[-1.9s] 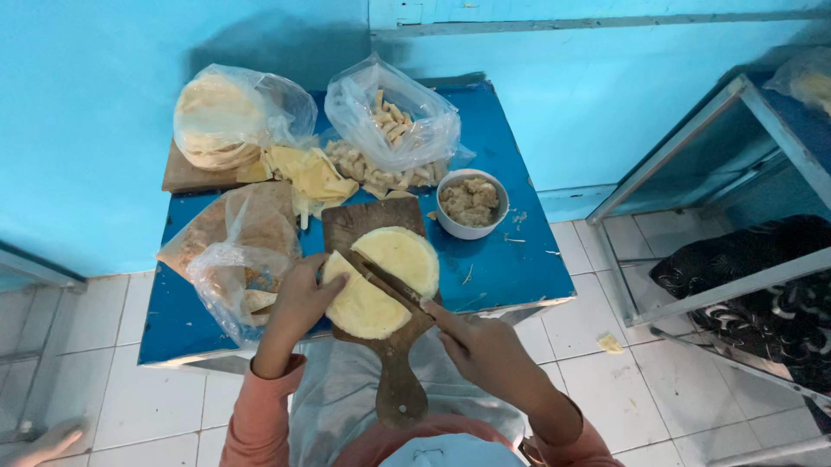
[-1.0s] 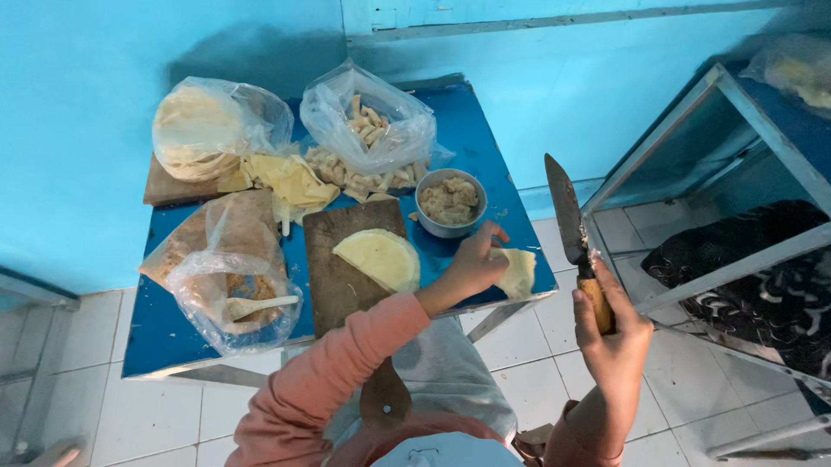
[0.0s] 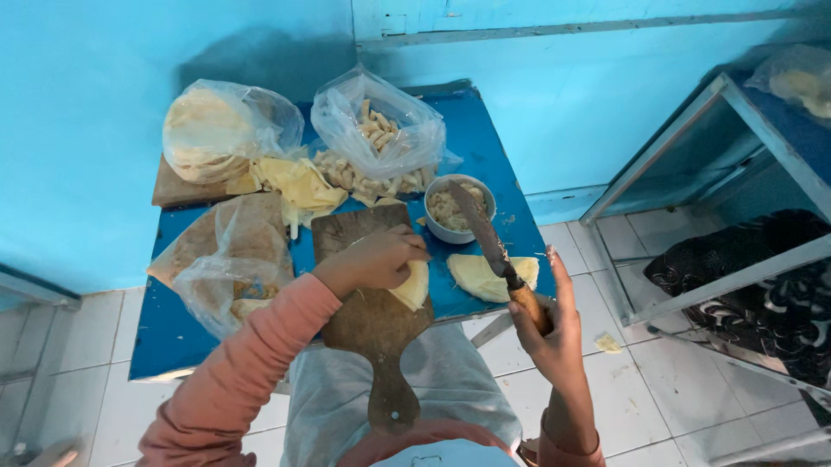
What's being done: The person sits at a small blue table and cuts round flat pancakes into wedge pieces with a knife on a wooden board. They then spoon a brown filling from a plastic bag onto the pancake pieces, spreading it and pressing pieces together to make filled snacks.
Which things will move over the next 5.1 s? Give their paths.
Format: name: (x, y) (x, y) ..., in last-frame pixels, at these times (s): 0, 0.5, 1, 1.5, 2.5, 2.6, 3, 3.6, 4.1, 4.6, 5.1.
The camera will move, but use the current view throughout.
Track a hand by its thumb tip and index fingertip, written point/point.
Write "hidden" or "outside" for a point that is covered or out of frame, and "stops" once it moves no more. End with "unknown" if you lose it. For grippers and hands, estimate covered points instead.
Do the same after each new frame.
knife with wooden handle: (503, 262) (502, 261) (504, 263) (501, 263) (498, 264) (498, 264) (497, 264) (496, 263) (494, 258) (437, 254) (430, 241)
cut stack of yellow pancakes: (404, 276) (405, 276) (393, 261) (391, 260) (401, 270) (402, 270) (402, 272) (400, 277) (402, 278) (374, 312) (365, 327)
left hand: (404, 272)/(428, 259) (398, 279)/(429, 267) (390, 315)/(431, 290) (401, 316)/(425, 293) (388, 267)/(399, 248) (390, 266)/(400, 247) (392, 266)/(406, 250) (388, 273)/(405, 258) (392, 266)/(397, 254) (357, 297)/(360, 258) (349, 302)/(337, 276)
right hand: (512, 304)/(553, 251) (513, 303)/(553, 251) (512, 303)/(551, 251) (510, 302)/(548, 250) (508, 302)/(543, 252) (508, 304)/(542, 253) (508, 301)/(543, 252) (504, 301)/(541, 249) (504, 296)/(538, 245) (406, 346)/(470, 249) (418, 317)/(467, 228)

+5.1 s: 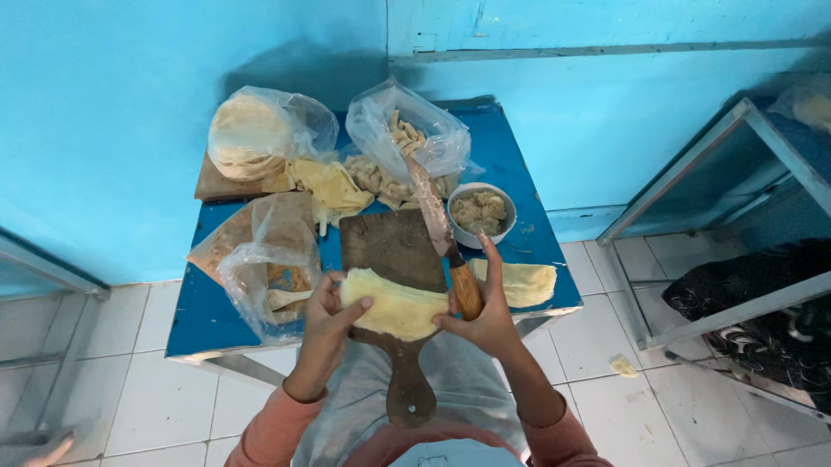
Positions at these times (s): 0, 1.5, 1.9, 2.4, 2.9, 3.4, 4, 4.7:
knife with wooden handle: (448, 246) (412, 254) (434, 243) (392, 281) (470, 236) (459, 303) (453, 328) (440, 318)
cut stack of yellow pancakes: (393, 306) (401, 301) (404, 299) (396, 306) (408, 302) (413, 305) stops
left hand: (367, 301)/(356, 276) (391, 340)/(396, 271) (392, 336)/(394, 271) (385, 341)/(379, 283) (399, 341)/(383, 288) (419, 344)/(386, 292) (444, 370)/(401, 308) (438, 360)/(401, 310)
right hand: (433, 320)/(485, 235) (422, 330)/(451, 242) (430, 309)/(475, 233) (429, 318)/(445, 232) (472, 293)/(496, 227) (484, 354)/(478, 302) (491, 371)/(472, 330) (472, 350)/(451, 316)

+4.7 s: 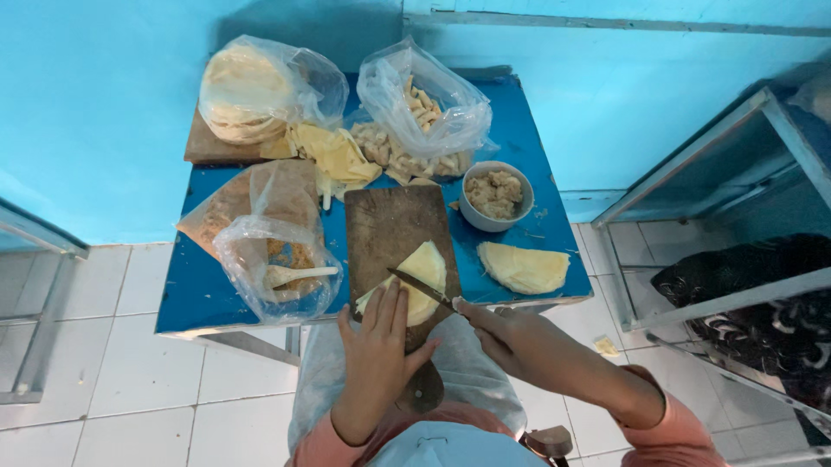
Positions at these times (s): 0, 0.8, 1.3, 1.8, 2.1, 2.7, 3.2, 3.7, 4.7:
knife with wooden handle: (444, 301) (447, 310) (444, 308) (444, 320) (450, 321) (457, 325) (462, 328) (451, 320) (446, 313)
left hand: (435, 341)/(400, 289) (429, 339)/(408, 296) (412, 330)/(408, 297) (405, 337)/(402, 300) (410, 331)/(403, 299) (407, 316)/(426, 271) (403, 316)/(425, 270) (409, 316)/(428, 270) (410, 311)/(429, 268)
right hand: (475, 336)/(455, 299) (491, 363)/(463, 315) (481, 361)/(462, 315) (480, 370)/(462, 329) (486, 370)/(468, 328) (492, 372)/(472, 330) (494, 373)/(474, 331) (480, 366)/(466, 325) (471, 353)/(456, 315)

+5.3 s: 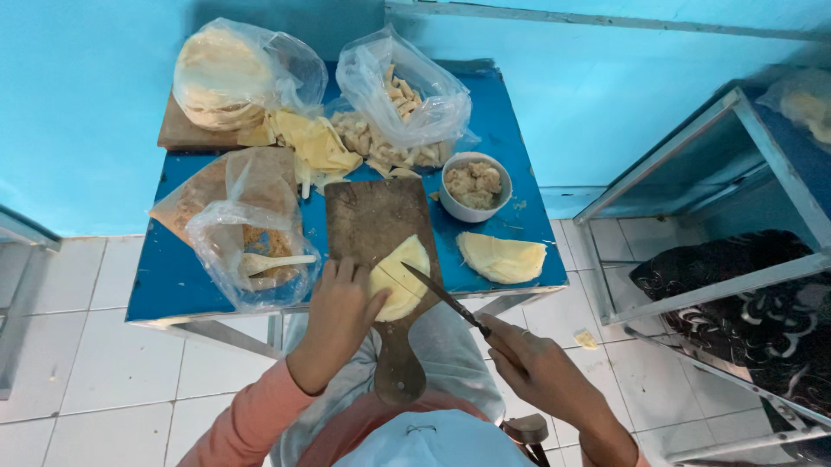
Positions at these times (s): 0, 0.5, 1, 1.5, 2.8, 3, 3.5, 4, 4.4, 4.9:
knife with wooden handle: (467, 315) (458, 314) (487, 303) (503, 294) (500, 292) (501, 293) (501, 290) (565, 237) (529, 223) (541, 218)
cut stack of yellow pancakes: (399, 279) (399, 280) (386, 280) (407, 267) (414, 268) (417, 270) (351, 193) stops
left hand: (387, 296)/(369, 272) (389, 294)/(374, 270) (362, 280)/(356, 265) (396, 259)/(387, 241) (408, 275)/(392, 255) (408, 275)/(394, 249) (351, 178)/(348, 149) (447, 246)/(442, 243) (480, 266)/(475, 247) (480, 266)/(483, 250)
right hand: (491, 357)/(482, 316) (477, 350)/(468, 312) (504, 341)/(504, 300) (515, 333)/(518, 291) (513, 329)/(515, 287) (513, 329)/(514, 287) (514, 328)/(515, 286) (544, 274)/(604, 232) (514, 257)/(574, 210) (519, 264)/(564, 206)

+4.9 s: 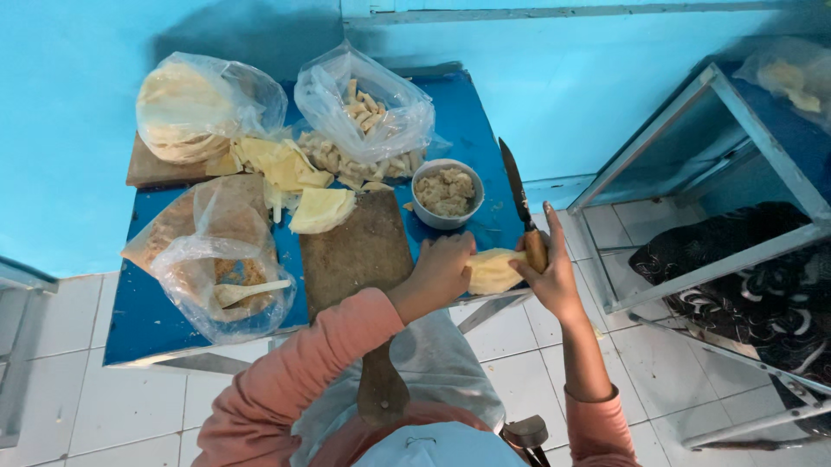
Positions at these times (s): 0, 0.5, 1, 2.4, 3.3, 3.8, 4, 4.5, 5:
knife with wooden handle: (526, 215) (403, 221) (401, 210) (408, 306) (409, 315) (404, 308) (404, 312) (408, 315) (439, 342)
cut stack of yellow pancakes: (492, 271) (388, 301) (371, 281) (374, 279) (375, 278) (380, 271) stops
left hand: (469, 269)/(471, 253) (367, 309)/(357, 284) (354, 298)/(343, 268) (380, 317)/(373, 287) (380, 325)/(378, 299) (379, 325)/(377, 299) (378, 327)/(377, 300) (380, 330)/(378, 299) (373, 325)/(375, 294)
right hand: (509, 264)/(548, 202) (416, 280)/(421, 207) (418, 260)/(424, 207) (439, 352)/(419, 303) (439, 361)/(419, 312) (440, 361)/(421, 316) (437, 362)/(420, 318) (439, 365)/(421, 319) (467, 389)/(449, 337)

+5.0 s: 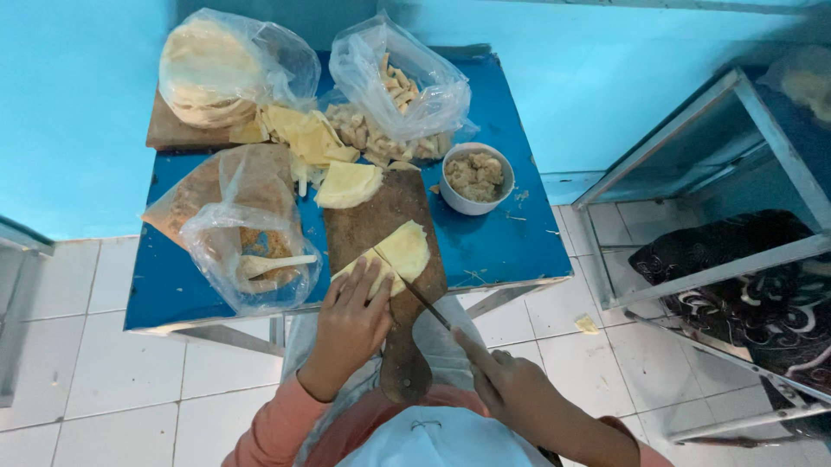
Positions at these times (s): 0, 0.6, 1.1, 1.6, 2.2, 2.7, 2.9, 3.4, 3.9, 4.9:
knife with wooden handle: (451, 327) (452, 296) (437, 296) (438, 295) (492, 259) (508, 242) (510, 241) (515, 247) stops
cut stack of yellow pancakes: (401, 254) (401, 252) (401, 252) (401, 252) (401, 252) (400, 255) (408, 256) (396, 272) (385, 284) (371, 284)
quarter stack of yellow pancakes: (366, 276) (381, 274) (366, 284) (343, 203) (353, 178) stops
left hand: (385, 307)/(389, 276) (373, 272)/(359, 259) (359, 275)/(347, 257) (333, 190)/(330, 174) (342, 174)/(333, 145) (394, 278)/(373, 247) (407, 279)/(391, 251) (392, 281)/(389, 245) (391, 303)/(383, 264) (367, 293)/(358, 261)
right hand: (475, 375)/(459, 323) (474, 334)/(461, 292) (456, 333)/(442, 292) (457, 335)/(443, 293) (492, 304)/(509, 256) (497, 274)/(531, 227) (500, 275)/(531, 222) (410, 282)/(413, 240) (404, 291)/(408, 247) (406, 249)/(406, 214)

